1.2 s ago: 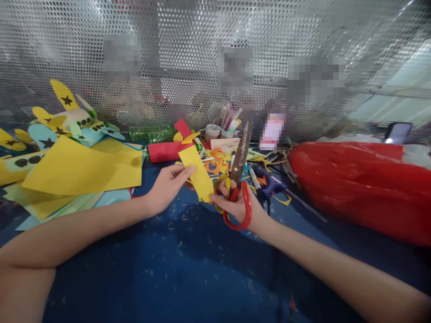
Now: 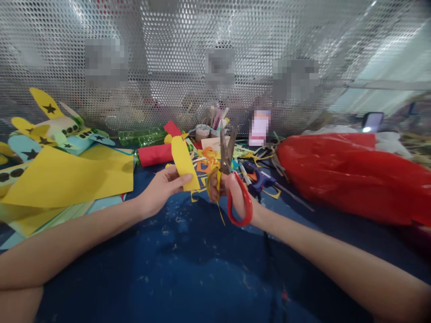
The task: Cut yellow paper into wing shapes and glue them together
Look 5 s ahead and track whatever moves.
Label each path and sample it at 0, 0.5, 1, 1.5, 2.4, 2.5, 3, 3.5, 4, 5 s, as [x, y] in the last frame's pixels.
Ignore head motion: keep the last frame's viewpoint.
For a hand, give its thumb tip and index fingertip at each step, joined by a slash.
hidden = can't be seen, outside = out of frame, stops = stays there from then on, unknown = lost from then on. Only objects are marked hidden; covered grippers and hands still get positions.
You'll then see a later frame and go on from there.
red and yellow scissors: [228, 176] [218, 188] stops
yellow paper strip with rounded end: [184, 164] [177, 135] [181, 138] [181, 141] [181, 143] [182, 145] [181, 146] [183, 145] [187, 149] [189, 152]
left hand: [194, 176]/[196, 171] [192, 144]/[191, 139] [195, 151]/[193, 144] [196, 153]/[196, 145] [194, 154]/[194, 147] [194, 154]/[194, 147] [186, 143]/[191, 143] [190, 147]/[192, 147] [194, 152]/[195, 152] [196, 154]/[197, 154]
right hand: [224, 172]/[214, 188] [215, 182]/[216, 204] [213, 181]/[219, 206] [211, 182]/[219, 205] [213, 182]/[224, 202] [213, 182]/[224, 202] [211, 182]/[227, 199] [212, 184]/[212, 205] [214, 184]/[213, 203] [213, 183]/[223, 204]

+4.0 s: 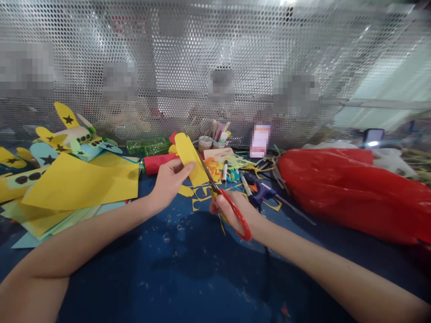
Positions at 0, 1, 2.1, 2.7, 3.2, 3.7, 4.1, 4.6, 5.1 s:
yellow paper strip with rounded end: [191, 160] [192, 162] [192, 162] [195, 166] [190, 162] [195, 167] [199, 171] [201, 173] [201, 174]
left hand: [196, 162]/[198, 162] [198, 164]/[199, 164] [191, 156]/[193, 156] [195, 160]/[196, 161] [190, 155]/[193, 156] [195, 160]/[196, 160] [198, 165]/[199, 164] stops
right hand: [215, 193]/[214, 212] [214, 192]/[224, 213] [214, 192]/[227, 211] [217, 192]/[216, 216] [218, 194]/[217, 218] [219, 193]/[217, 216] [219, 192]/[218, 216] [219, 192]/[224, 213] [218, 191]/[226, 214]

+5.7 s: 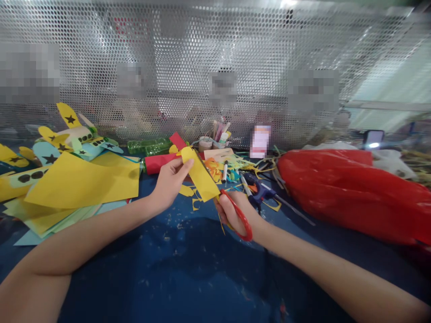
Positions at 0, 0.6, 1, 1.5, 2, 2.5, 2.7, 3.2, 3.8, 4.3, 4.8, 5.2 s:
red and yellow scissors: [222, 195] [221, 195] [222, 195] [221, 195] [222, 185] [207, 186] [216, 192] [216, 192] [220, 197] [219, 177] [212, 191] [211, 201]
yellow paper strip with rounded end: [200, 174] [201, 178] [202, 180] [203, 181] [202, 179] [191, 207] [191, 212] [190, 211] [194, 193] [187, 185] [175, 159] [186, 170]
left hand: [196, 159]/[199, 163] [198, 163]/[200, 166] [201, 166]/[201, 171] [202, 166]/[202, 171] [199, 166]/[202, 170] [192, 194]/[191, 201] [192, 199]/[191, 198] [184, 205]/[184, 199] [185, 196]/[186, 192] [183, 186]/[182, 185] [170, 163]/[172, 166] [181, 173]/[181, 174]
right hand: [214, 192]/[225, 214] [217, 193]/[217, 216] [216, 192]/[216, 215] [216, 191]/[226, 213] [213, 183]/[221, 198] [209, 199]/[209, 192] [202, 214]/[194, 209] [202, 216]/[203, 210] [215, 193]/[222, 190] [211, 184]/[217, 187] [204, 204]/[217, 206] [199, 214]/[214, 210]

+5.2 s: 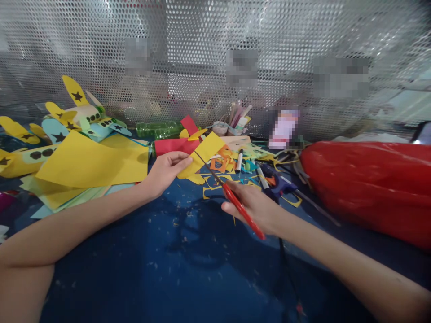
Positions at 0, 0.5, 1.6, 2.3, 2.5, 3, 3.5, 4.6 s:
red and yellow scissors: [228, 191] [228, 191] [234, 172] stops
yellow paper strip with rounded end: [201, 155] [201, 164] [210, 159] [218, 184] [214, 189] [206, 207] [206, 207] [211, 227]
small yellow paper wing: [196, 179] [196, 179] [196, 179] [198, 175] [195, 174] [195, 187] [194, 188] [197, 190]
left hand: [195, 158]/[194, 160] [199, 163]/[197, 165] [214, 152]/[214, 151] [201, 188]/[201, 171] [196, 182]/[196, 170] [196, 194]/[196, 186] [194, 197]/[197, 186] [196, 200]/[202, 193]
right hand: [213, 204]/[229, 200] [213, 204]/[232, 202] [233, 174]/[236, 170] [223, 181]/[220, 177] [221, 186]/[220, 181] [209, 201]/[205, 203] [208, 201]/[203, 202] [208, 199]/[208, 195]

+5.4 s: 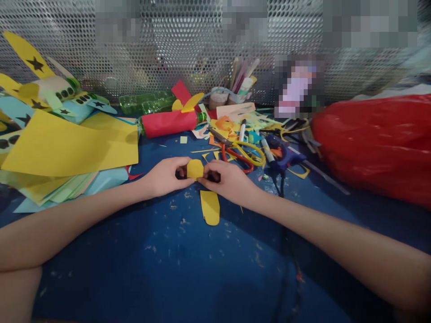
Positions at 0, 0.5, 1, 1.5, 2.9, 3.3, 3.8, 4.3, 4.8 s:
small yellow paper wing: [195, 169] [194, 171] [193, 171] [193, 171] [190, 162] stops
blue hot glue gun: [286, 156] [286, 156] [286, 156] [286, 156] [286, 156] [290, 149] [306, 128] [299, 124] [315, 117]
left hand: [193, 181]/[192, 175] [189, 180]/[188, 178] [190, 180]/[185, 182] [190, 182]/[188, 185] [192, 171]/[190, 170] [190, 170]/[192, 165] [189, 167]/[190, 168] stops
right hand: [200, 179]/[208, 181] [201, 180]/[205, 181] [201, 179]/[201, 180] [202, 179]/[201, 181] [262, 140]/[279, 150] [283, 149]/[297, 163] [300, 140]/[303, 139] [292, 134]/[292, 137] [302, 135]/[312, 125]

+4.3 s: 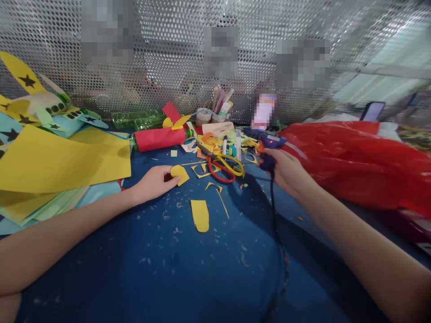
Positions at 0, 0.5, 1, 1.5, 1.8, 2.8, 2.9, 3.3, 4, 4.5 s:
blue hot glue gun: [266, 142] [277, 137] [283, 137] [282, 139] [286, 138] [217, 185] [212, 184] [207, 182] [204, 179] [202, 181]
right hand: [262, 150]/[263, 152] [270, 150]/[276, 143] [270, 144]/[272, 145] [270, 149]/[272, 150] [276, 142]/[275, 145] [210, 193]/[220, 207] [207, 194]/[217, 207] [204, 193]/[214, 205] [201, 189]/[208, 202] [199, 193]/[207, 205]

